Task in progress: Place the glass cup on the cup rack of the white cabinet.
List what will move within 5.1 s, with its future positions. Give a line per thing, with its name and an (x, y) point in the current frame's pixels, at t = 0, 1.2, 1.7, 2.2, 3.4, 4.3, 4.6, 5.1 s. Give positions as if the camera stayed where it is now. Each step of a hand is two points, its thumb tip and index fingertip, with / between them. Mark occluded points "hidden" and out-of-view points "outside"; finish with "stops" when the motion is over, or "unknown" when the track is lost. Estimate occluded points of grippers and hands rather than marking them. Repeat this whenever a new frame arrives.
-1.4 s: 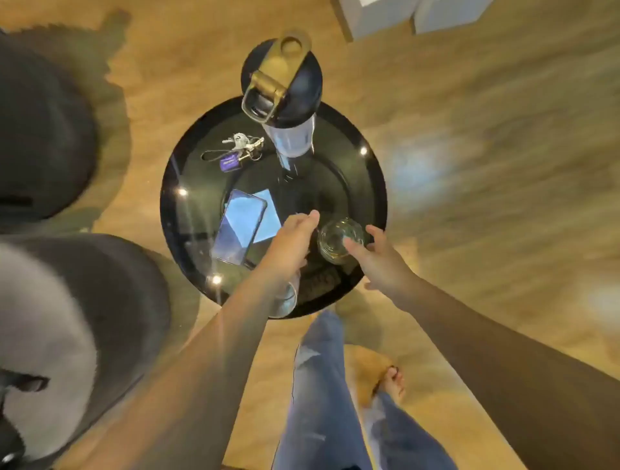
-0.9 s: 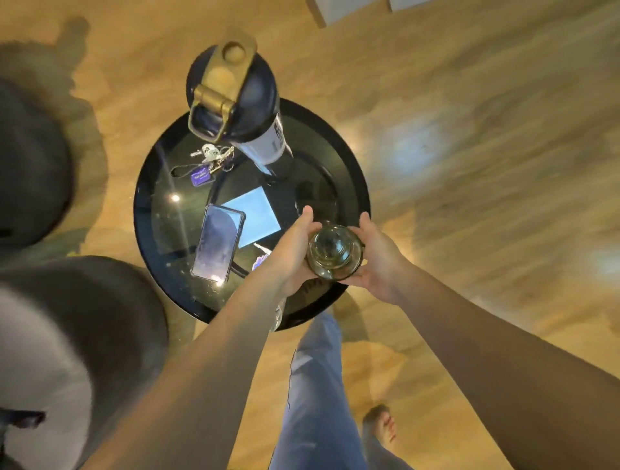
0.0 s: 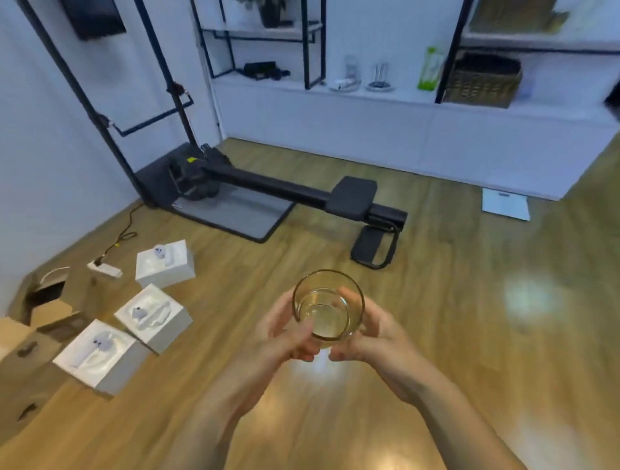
amber-tinted glass cup: (328, 308) (498, 92) (455, 69) (410, 49) (376, 49) (378, 64) stops
left hand: (319, 322)/(320, 292) (504, 77)/(494, 89) (461, 56)/(453, 69) (414, 47)/(402, 53) (372, 43)/(374, 47) (374, 57)/(372, 63) (386, 44)/(386, 44) (407, 28)/(410, 23)
right hand: (334, 357)/(327, 296) (507, 83)/(500, 85) (460, 61)/(454, 65) (414, 45)/(414, 42) (373, 48)/(376, 46) (379, 58)/(383, 58) (388, 49)/(392, 46) (413, 34)/(418, 27)

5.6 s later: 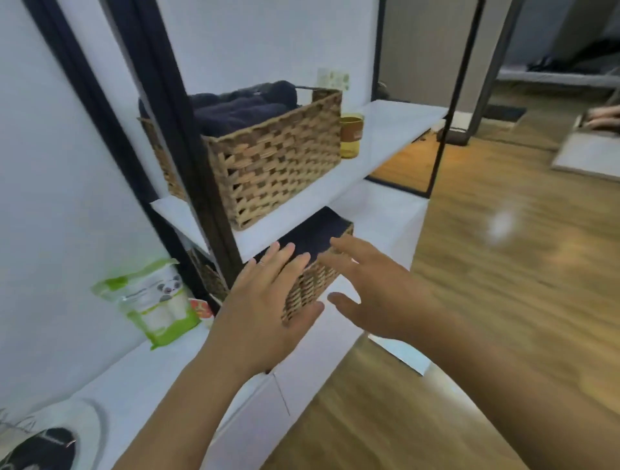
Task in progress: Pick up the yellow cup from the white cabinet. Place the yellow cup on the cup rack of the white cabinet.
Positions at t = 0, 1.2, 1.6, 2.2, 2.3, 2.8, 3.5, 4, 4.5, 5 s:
yellow cup with brown label: (350, 136) (350, 136) (352, 129) (356, 131) (360, 130) (379, 172) outside outside outside outside
left hand: (319, 300)/(306, 251) (365, 137)/(341, 133) (366, 130)/(332, 136) (379, 132)/(347, 137) (383, 131)/(348, 137) (404, 166)/(349, 177) outside outside outside outside
right hand: (328, 290)/(318, 246) (355, 151)/(358, 118) (357, 145)/(350, 128) (358, 151)/(350, 133) (362, 151)/(352, 131) (393, 198)/(354, 155) outside outside outside outside/(7, 419)

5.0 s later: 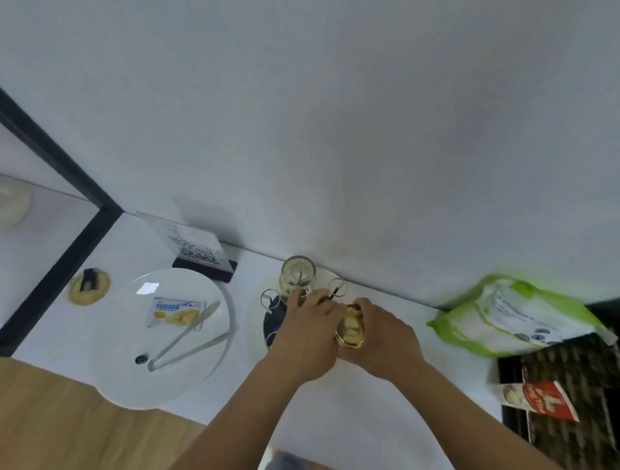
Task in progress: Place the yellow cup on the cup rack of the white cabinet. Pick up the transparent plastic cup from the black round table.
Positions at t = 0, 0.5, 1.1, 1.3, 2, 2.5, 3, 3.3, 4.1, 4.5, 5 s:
yellow cup with brown label: (351, 327) (350, 324) (349, 323) (357, 324) (443, 444) hidden hidden hidden hidden hidden hidden
left hand: (329, 339)/(342, 311) (337, 330)/(339, 319) (338, 332)/(341, 310) (342, 331)/(345, 304) outside/(591, 456) unknown
right hand: (331, 347)/(352, 309) (342, 345)/(354, 316) (337, 340)/(356, 294) (348, 338)/(369, 288) outside unknown

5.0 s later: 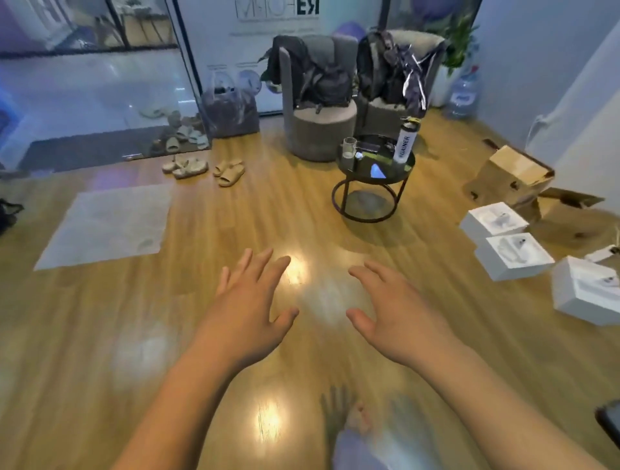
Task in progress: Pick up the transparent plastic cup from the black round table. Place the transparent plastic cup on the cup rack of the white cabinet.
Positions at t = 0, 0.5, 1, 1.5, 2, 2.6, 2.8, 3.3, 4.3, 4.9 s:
transparent plastic cup: (349, 148) (349, 148) (349, 148) (349, 148) (349, 148) (349, 148) (347, 148) (355, 118) (339, 100) (467, 141)
left hand: (297, 303)/(288, 252) (335, 156)/(328, 124) (338, 115)/(333, 93) (338, 104)/(336, 88) (341, 106)/(339, 94) (341, 135)/(347, 132) (343, 141)/(344, 144) (359, 116)/(362, 122) (337, 74)/(332, 99) (469, 112)/(454, 153)
right hand: (345, 308)/(348, 265) (356, 156)/(358, 133) (354, 123)/(361, 98) (351, 110)/(360, 92) (350, 112)/(358, 99) (345, 139)/(354, 131) (343, 148)/(349, 142) (350, 112)/(359, 110) (347, 63)/(360, 77) (438, 106)/(464, 122)

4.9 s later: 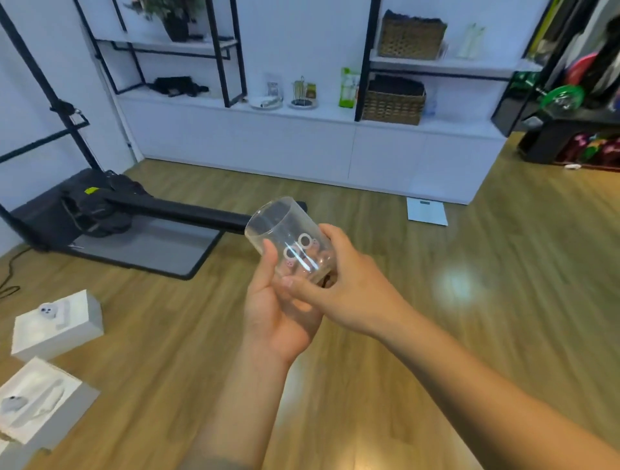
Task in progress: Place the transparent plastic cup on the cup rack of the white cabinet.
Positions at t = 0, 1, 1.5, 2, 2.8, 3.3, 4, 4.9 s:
transparent plastic cup: (292, 243) (412, 121) (424, 89) (372, 74) (317, 65) (299, 66) (294, 78) (294, 91)
left hand: (277, 241)/(321, 240) (408, 117)/(404, 123) (420, 89)/(418, 92) (378, 78)/(368, 75) (323, 65)/(312, 58) (302, 63)/(295, 59) (290, 73)/(291, 70) (292, 87)/(291, 87)
right hand: (281, 282)/(305, 232) (427, 101)/(425, 102) (428, 72)/(432, 72) (375, 64)/(372, 58) (316, 62)/(314, 55) (300, 66)/(297, 57) (293, 78)/(293, 72) (294, 89)/(293, 83)

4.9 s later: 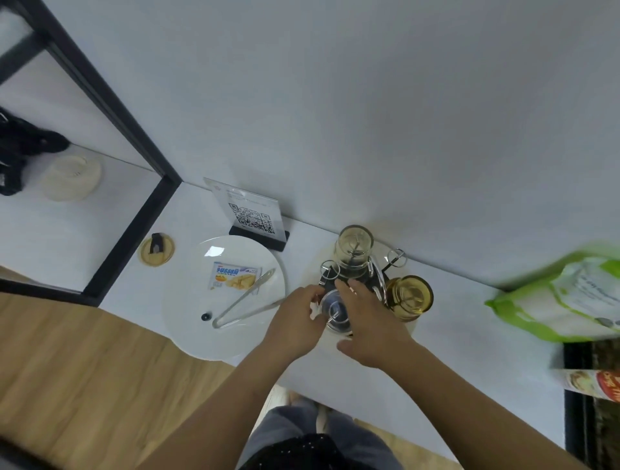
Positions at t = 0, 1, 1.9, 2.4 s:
left hand: (328, 309)/(326, 288) (359, 259)/(354, 228) (359, 322)/(351, 288) (352, 328)/(349, 288)
right hand: (335, 338)/(337, 276) (394, 313)/(420, 284) (380, 327)/(390, 298) (376, 334)/(373, 310)

